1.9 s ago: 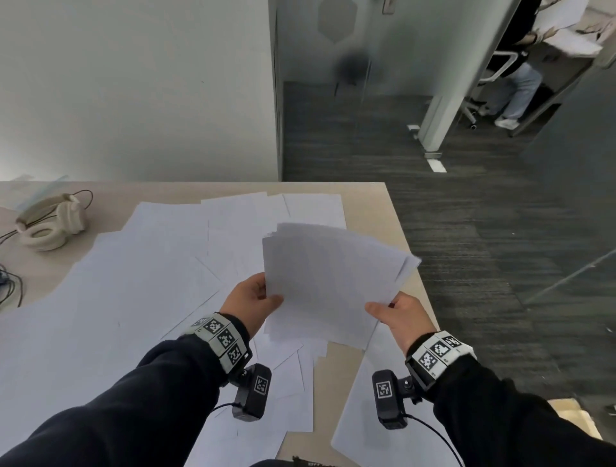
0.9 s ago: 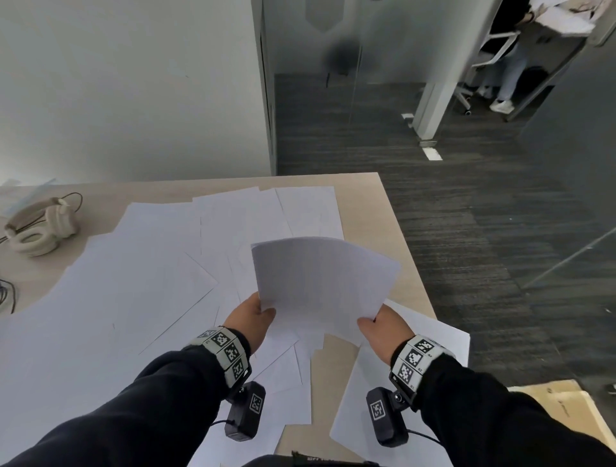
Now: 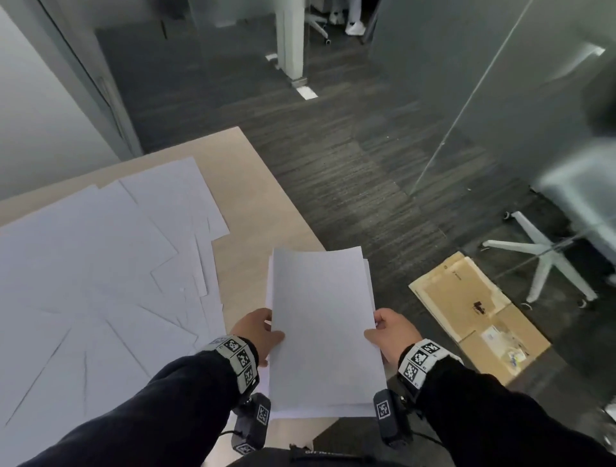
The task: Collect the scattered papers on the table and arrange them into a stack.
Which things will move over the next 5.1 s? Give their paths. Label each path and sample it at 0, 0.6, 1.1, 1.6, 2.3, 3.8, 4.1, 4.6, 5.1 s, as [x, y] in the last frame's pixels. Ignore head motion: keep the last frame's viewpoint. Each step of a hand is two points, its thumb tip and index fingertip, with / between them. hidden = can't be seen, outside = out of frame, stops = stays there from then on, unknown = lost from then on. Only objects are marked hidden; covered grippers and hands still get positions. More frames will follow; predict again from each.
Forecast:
stack of white paper sheets: [322, 329] [319, 334] [304, 328] stops
bundle of white paper sheets: hidden hidden hidden [162, 373] [150, 364] [123, 377] [116, 382] [165, 390] [164, 395]
left hand: [280, 332]/[279, 324] [278, 345]/[283, 330] [195, 348]/[203, 345] outside/[42, 438] outside/[31, 439] [42, 464]/[27, 414] [71, 448]/[52, 392] outside/[91, 422] outside/[114, 453]
right hand: [367, 331]/[365, 324] [361, 318]/[362, 320] [304, 297]/[303, 298] [195, 341]/[203, 324] [166, 376]/[169, 376] [165, 359]/[167, 355] [170, 362]/[163, 360] [222, 355]/[224, 341] [215, 363]/[225, 356]

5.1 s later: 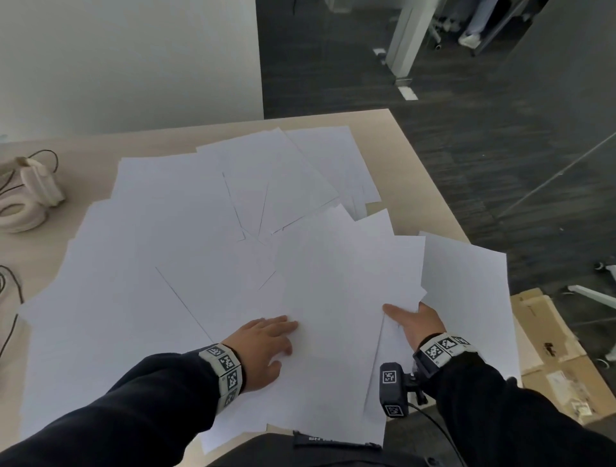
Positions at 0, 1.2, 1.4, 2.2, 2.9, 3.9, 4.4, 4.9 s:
bundle of white paper sheets: [332, 318] [345, 298] [337, 322] [320, 290] [345, 296] [345, 295] [349, 295] [359, 282]
left hand: [281, 357]/[293, 349] [301, 311]/[298, 319] [292, 328]/[290, 326] [275, 288]/[271, 286] [284, 304]/[281, 290] [279, 305]/[277, 271] [297, 303]/[293, 283] [300, 281]/[268, 263]
right hand: [384, 305]/[389, 302] [392, 290]/[396, 287] [399, 284]/[396, 290] [372, 319]/[375, 310] [397, 302]/[393, 302] [401, 257]/[398, 258] [384, 259]/[385, 257] [395, 259]/[394, 255]

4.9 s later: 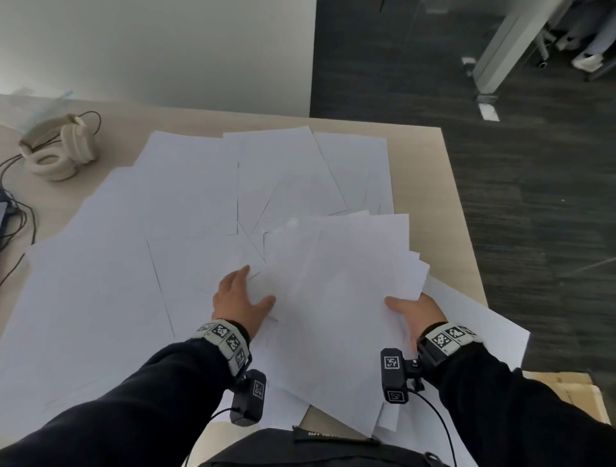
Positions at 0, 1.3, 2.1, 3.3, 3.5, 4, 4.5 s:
bundle of white paper sheets: [337, 313] [323, 311] [322, 332] [317, 337] [323, 340] [323, 305] [292, 253]
left hand: [271, 295]/[246, 267] [258, 286]/[251, 293] [234, 286]/[237, 296] [257, 285]/[247, 302] [289, 319]/[280, 318] [275, 298]/[274, 271] [236, 272]/[253, 233]
right hand: [384, 300]/[385, 295] [383, 302]/[381, 299] [373, 318]/[372, 311] [369, 318]/[368, 312] [355, 322]/[355, 316] [364, 295]/[360, 287] [341, 282]/[332, 271]

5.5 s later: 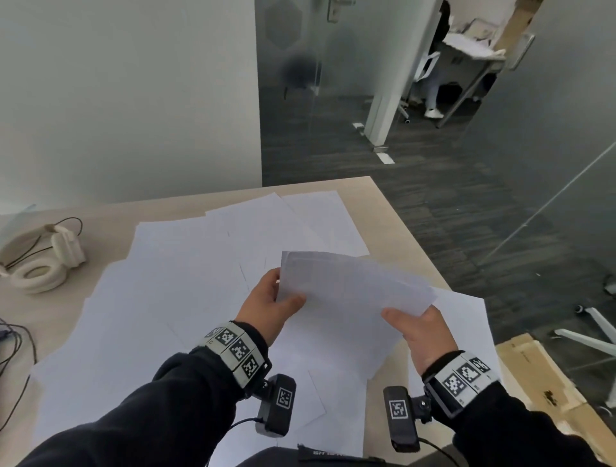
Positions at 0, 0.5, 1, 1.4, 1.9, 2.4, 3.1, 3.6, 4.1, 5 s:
bundle of white paper sheets: [342, 308] [351, 324] [349, 333] [407, 319] [459, 353] [461, 351] [447, 332] stops
bundle of white paper sheets: hidden hidden hidden hidden hidden hidden [323, 375] [323, 375] [310, 370] [300, 359]
left hand: [304, 295]/[300, 274] [313, 327]/[311, 299] [307, 347]/[303, 334] [373, 319]/[368, 310] [419, 339]/[414, 331] [427, 337]/[424, 330] [270, 377]/[255, 355] [252, 417]/[220, 366] [258, 425]/[235, 363] [248, 448]/[281, 394]
right hand: [382, 311]/[382, 295] [386, 336]/[384, 313] [389, 363]/[396, 366] [449, 338]/[438, 327] [496, 365]/[491, 356] [496, 341]/[495, 335] [372, 325]/[368, 318] [357, 347]/[365, 337] [333, 347]/[348, 338] [318, 353]/[326, 340]

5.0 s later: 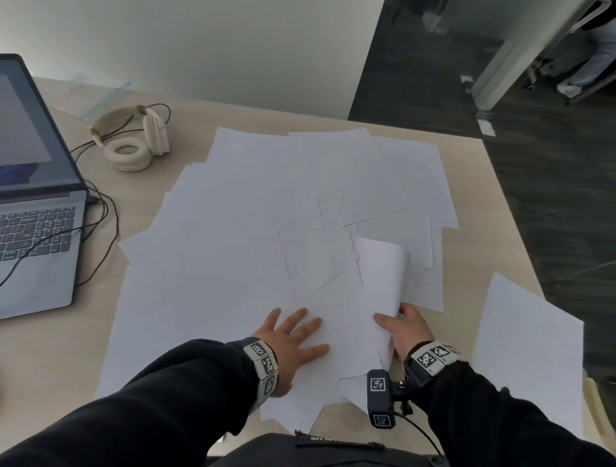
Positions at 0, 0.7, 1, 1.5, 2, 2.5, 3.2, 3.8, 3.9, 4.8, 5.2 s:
bundle of white paper sheets: [346, 313] [356, 318] [355, 323] [323, 323] [311, 320] [341, 311] [350, 317] [362, 308] [364, 307] [351, 299] [353, 290]
left hand: [285, 378]/[327, 342] [294, 372]/[334, 336] [297, 340]/[291, 274] [302, 360]/[305, 294] [266, 335]/[250, 282] [272, 341]/[255, 279] [347, 334]/[337, 277] [361, 310]/[358, 302] [361, 330]/[360, 325] [218, 309]/[186, 290] [215, 322]/[174, 296]
right hand: [374, 317]/[385, 306] [393, 313]/[390, 310] [404, 316]/[403, 314] [346, 293]/[347, 302] [337, 274]/[338, 284] [378, 288]/[378, 288] [375, 330]/[375, 317] [393, 317]/[389, 307] [406, 303]/[401, 303] [377, 300]/[373, 292] [380, 294]/[378, 288]

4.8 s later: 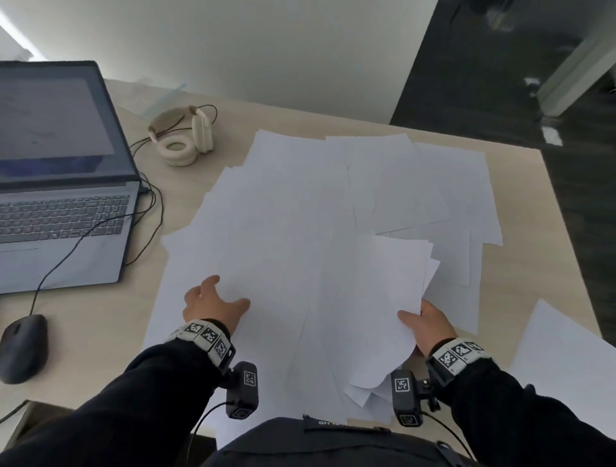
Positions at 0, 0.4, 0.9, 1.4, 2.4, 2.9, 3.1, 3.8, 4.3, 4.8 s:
bundle of white paper sheets: [375, 308] [378, 299] [373, 301] [377, 301] [372, 339] [381, 349] [394, 350] [395, 335] [391, 338] [417, 333]
loose white paper sheets: hidden hidden hidden hidden hidden [282, 339] [282, 339] [278, 325] [280, 328] [346, 345]
left hand: [243, 301]/[216, 279] [239, 313]/[206, 283] [236, 329]/[209, 309] [246, 396]/[201, 383] [262, 421]/[247, 398] [324, 375]/[324, 360] [359, 368]/[352, 370] [307, 354]/[268, 311] [286, 338]/[284, 347] [398, 400]/[376, 362]
right hand: [401, 312]/[398, 304] [405, 307]/[404, 300] [393, 308]/[392, 300] [400, 305]/[399, 299] [433, 324]/[426, 318] [424, 320]/[422, 322] [421, 338]/[419, 332] [435, 327]/[431, 319] [434, 329]/[430, 321] [436, 331]/[431, 325]

